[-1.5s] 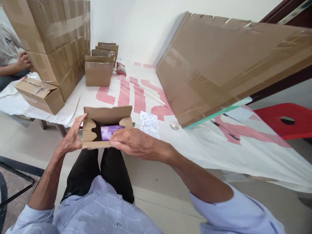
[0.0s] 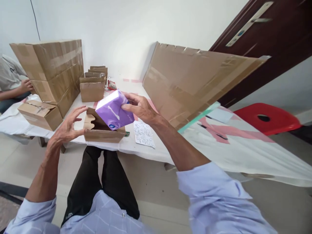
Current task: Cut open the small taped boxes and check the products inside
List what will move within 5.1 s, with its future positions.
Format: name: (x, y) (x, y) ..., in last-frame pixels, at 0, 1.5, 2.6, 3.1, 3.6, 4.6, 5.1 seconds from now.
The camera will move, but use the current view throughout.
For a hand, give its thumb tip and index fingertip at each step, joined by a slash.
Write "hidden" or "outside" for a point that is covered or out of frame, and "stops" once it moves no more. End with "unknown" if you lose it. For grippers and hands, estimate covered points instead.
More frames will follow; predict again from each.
small open cardboard box: (103, 129) (103, 129) (107, 124) (90, 108) (91, 99) (94, 87) (93, 86)
purple tissue pack: (115, 110) (100, 72) (95, 95) (95, 95) hidden hidden hidden
green utility knife: (127, 134) (127, 134) (127, 134) (127, 134) (118, 126) (121, 123) (119, 125)
left hand: (90, 131)/(90, 108) (98, 91)/(91, 61) (82, 111)/(77, 107) (97, 118)/(93, 122) (97, 106)/(94, 112) (100, 101)/(96, 99) (106, 130)/(103, 129)
right hand: (120, 108)/(115, 100) (109, 84)/(114, 64) (118, 116)/(118, 121) (103, 103)/(104, 96) (118, 133)/(116, 130) stops

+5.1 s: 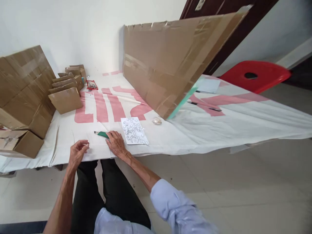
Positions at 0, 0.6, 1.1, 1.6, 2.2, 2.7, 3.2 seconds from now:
left hand: (90, 144)/(88, 143) (101, 191)/(101, 188) (100, 192)/(101, 190) (98, 192)/(99, 187) (86, 224)/(89, 226) (89, 206)/(94, 201) (104, 216)/(108, 212)
right hand: (107, 140)/(105, 135) (106, 136)/(104, 132) (101, 140)/(98, 136) (101, 181)/(99, 184) (127, 168)/(123, 165) (127, 178)/(123, 174) (163, 224)/(164, 224)

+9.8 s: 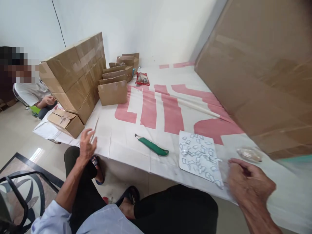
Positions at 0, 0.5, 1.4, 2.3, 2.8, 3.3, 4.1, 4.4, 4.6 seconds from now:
green utility knife: (152, 146) (152, 146) (152, 146) (147, 140) hidden hidden hidden hidden hidden
small taped cardboard box: (66, 122) (68, 122) (82, 126) (111, 139) (122, 145) (128, 147) (120, 153) stops
left hand: (95, 137)/(97, 132) (73, 127)/(71, 123) (72, 123)/(67, 123) (96, 144)/(91, 129) (109, 162)/(103, 135) (120, 167)/(110, 139) (134, 166)/(121, 139) (137, 168)/(123, 139) (137, 168)/(123, 139)
right hand: (230, 166)/(230, 163) (230, 165)/(230, 163) (236, 159)/(231, 157) (153, 140)/(150, 137) (138, 141)/(135, 135) (159, 140)/(153, 137) (125, 140)/(123, 140) (128, 140)/(127, 142) (128, 139)/(128, 142)

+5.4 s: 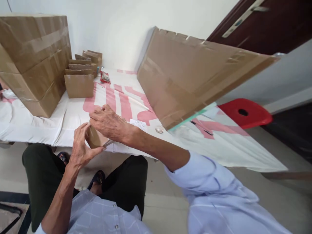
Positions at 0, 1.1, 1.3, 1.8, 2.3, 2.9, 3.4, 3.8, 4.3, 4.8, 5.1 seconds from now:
green utility knife: hidden (124, 128) (124, 128) (124, 128) (124, 128) (124, 128) (120, 135) (122, 125) (143, 118) (118, 137) (119, 139)
small taped cardboard box: (97, 136) (87, 128) (86, 129) (88, 130) (93, 130) (96, 131) (96, 131) (96, 132) (95, 131) (88, 129) (87, 129)
left hand: (103, 146)/(93, 124) (82, 141)/(76, 127) (81, 142)/(74, 129) (83, 144)/(74, 130) (86, 145)/(76, 131) (84, 144)/(73, 126) (85, 143)/(76, 128) (84, 143)/(76, 127) (84, 142)/(76, 125) (77, 140)/(68, 121) (77, 138)/(67, 121)
right hand: (97, 122)/(95, 126) (149, 124)/(148, 124) (144, 121)/(142, 121) (140, 122)/(138, 123) (140, 123)/(138, 125) (138, 119)/(136, 120) (116, 133)/(116, 132) (121, 126)/(120, 127) (144, 118)/(133, 125) (120, 136)/(119, 136) (121, 127)/(120, 127)

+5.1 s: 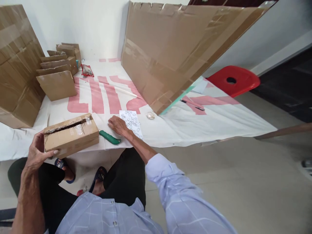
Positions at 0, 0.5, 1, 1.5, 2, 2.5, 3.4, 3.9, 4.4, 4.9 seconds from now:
scrap of clear tape: hidden hidden hidden hidden hidden hidden hidden (88, 112) (105, 102) (158, 106)
left hand: (59, 150)/(47, 132) (59, 149)/(45, 132) (60, 149)/(45, 133) (58, 149)/(44, 133) (60, 150)/(46, 133) (58, 150)/(47, 133) (61, 151)/(56, 135) (62, 151)/(56, 136) (60, 149)/(54, 134) (58, 147)/(53, 133)
right hand: (109, 124)/(108, 124) (112, 119)/(110, 121) (130, 114)/(128, 116) (129, 114)/(126, 115) (127, 115)/(126, 117) (127, 111)/(124, 113) (86, 117)/(83, 119) (81, 108)/(88, 113) (104, 92)/(105, 100) (158, 103)/(155, 106)

